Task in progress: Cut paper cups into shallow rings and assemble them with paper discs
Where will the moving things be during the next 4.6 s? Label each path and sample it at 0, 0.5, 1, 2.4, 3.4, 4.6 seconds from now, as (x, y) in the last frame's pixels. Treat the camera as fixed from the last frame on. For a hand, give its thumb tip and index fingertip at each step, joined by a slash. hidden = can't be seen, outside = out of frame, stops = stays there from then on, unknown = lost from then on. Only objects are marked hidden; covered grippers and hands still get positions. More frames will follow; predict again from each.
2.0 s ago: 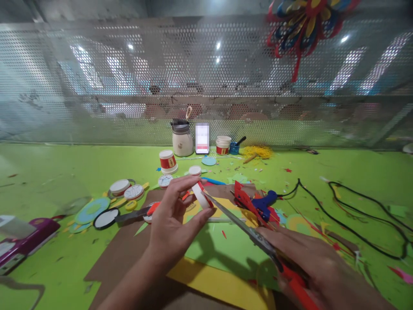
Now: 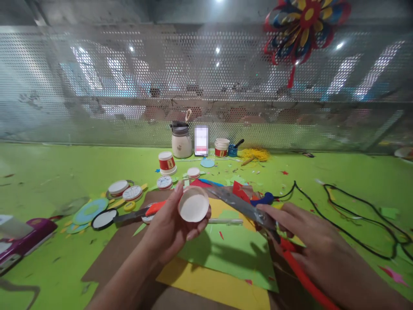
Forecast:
shallow white and red paper cup base: (194, 204) (193, 213) (197, 213) (196, 215) (193, 215) (192, 214)
large scissors with red and yellow handles: (266, 222) (264, 227) (263, 228) (261, 229) stops
left hand: (189, 182)/(205, 196) (191, 183)/(206, 201) (192, 185)/(207, 205) (196, 190)/(209, 211) (192, 189)/(210, 209) (192, 188)/(207, 206)
right hand: (292, 236)/(261, 212) (294, 238)/(258, 217) (287, 236)/(255, 218) (290, 240)/(255, 220) (289, 242)/(255, 222) (284, 237)/(255, 222)

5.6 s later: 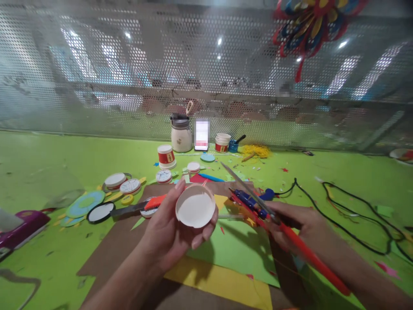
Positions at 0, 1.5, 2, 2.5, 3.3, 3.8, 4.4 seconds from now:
shallow white and red paper cup base: (196, 206) (248, 231) (253, 233) (231, 207) (192, 189) (198, 197) (198, 203)
large scissors with red and yellow handles: (271, 214) (259, 210) (271, 207) (273, 201) (272, 244) (268, 246) (269, 250)
left hand: (196, 183)/(214, 198) (251, 246)/(254, 217) (258, 247)/(262, 224) (238, 215)/(235, 196) (182, 174)/(200, 187) (192, 180)/(203, 198) (193, 184)/(205, 205)
right hand: (276, 226)/(257, 209) (261, 242)/(253, 219) (264, 238)/(258, 216) (267, 228)/(257, 208) (295, 265)/(263, 259) (287, 248)/(285, 293) (293, 264)/(261, 267)

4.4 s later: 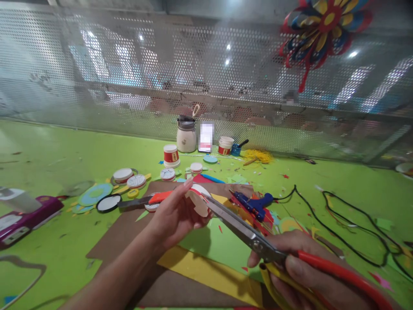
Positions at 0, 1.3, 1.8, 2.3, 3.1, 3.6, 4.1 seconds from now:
shallow white and red paper cup base: (199, 198) (196, 199) (198, 201) (198, 201) (198, 202) (197, 191) (202, 185)
left hand: (196, 181)/(206, 201) (191, 182)/(198, 201) (194, 182)/(197, 204) (193, 182)/(198, 202) (197, 182)/(199, 202) (195, 179)/(201, 191) (198, 194)/(204, 172)

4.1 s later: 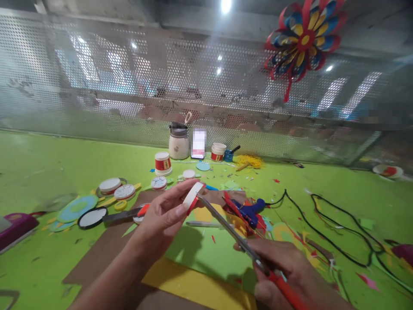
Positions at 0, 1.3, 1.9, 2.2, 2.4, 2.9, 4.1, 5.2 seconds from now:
shallow white and red paper cup base: (194, 195) (193, 199) (193, 200) (193, 200) (192, 200) (193, 200) (193, 199) (231, 231)
large scissors with red and yellow handles: (252, 252) (250, 256) (250, 256) (251, 256) (250, 251) (250, 255) (249, 254) (257, 219)
left hand: (189, 205)/(195, 182) (185, 206)/(198, 187) (185, 207)/(199, 189) (186, 206)/(200, 188) (185, 205)/(199, 187) (186, 206)/(199, 187) (187, 206)/(200, 187) (229, 248)/(240, 215)
right hand: (249, 288)/(238, 272) (263, 292)/(234, 273) (264, 280)/(233, 274) (263, 285)/(234, 275) (267, 267)/(238, 263) (265, 292)/(233, 275) (264, 281)/(236, 275) (251, 241)/(243, 219)

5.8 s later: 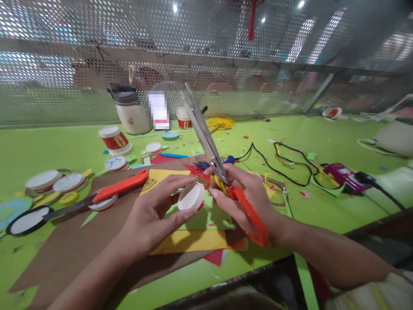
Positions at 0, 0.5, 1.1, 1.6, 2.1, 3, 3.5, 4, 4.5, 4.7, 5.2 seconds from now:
shallow white and red paper cup base: (192, 197) (169, 179) (172, 179) (166, 174) (148, 170) (133, 175) (131, 172) (131, 171) (131, 170) (126, 170) (118, 169)
large scissors with red and yellow handles: (220, 170) (231, 159) (212, 170) (205, 181) (207, 190) (208, 194) (207, 194) (205, 195) (205, 196) (204, 195) (200, 196)
left hand: (194, 210)/(199, 183) (170, 190)/(172, 164) (176, 191)/(170, 165) (164, 176)/(165, 160) (148, 172)/(149, 151) (125, 164)/(141, 167) (117, 164)/(138, 164) (119, 164)/(141, 163) (115, 163)/(139, 164) (114, 165)/(137, 166) (107, 166)/(134, 164)
right hand: (212, 196)/(205, 179) (221, 172)/(220, 151) (205, 190)/(201, 181) (196, 198)/(192, 188) (205, 207)/(198, 203) (205, 209)/(197, 205) (201, 205)/(197, 210) (201, 205)/(204, 216) (205, 207)/(200, 209) (201, 207)/(203, 216) (198, 205)/(194, 208)

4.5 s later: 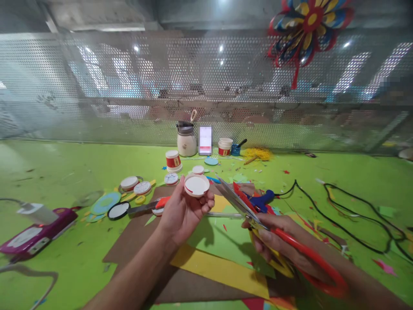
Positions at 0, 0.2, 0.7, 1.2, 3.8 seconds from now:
left hand: (187, 178)/(204, 182) (185, 179)/(203, 183) (181, 178)/(201, 181) (184, 177)/(202, 180) (196, 188)/(208, 175)
right hand: (259, 232)/(247, 234) (253, 231)/(250, 242) (253, 228)/(242, 232) (254, 231)/(242, 233) unknown

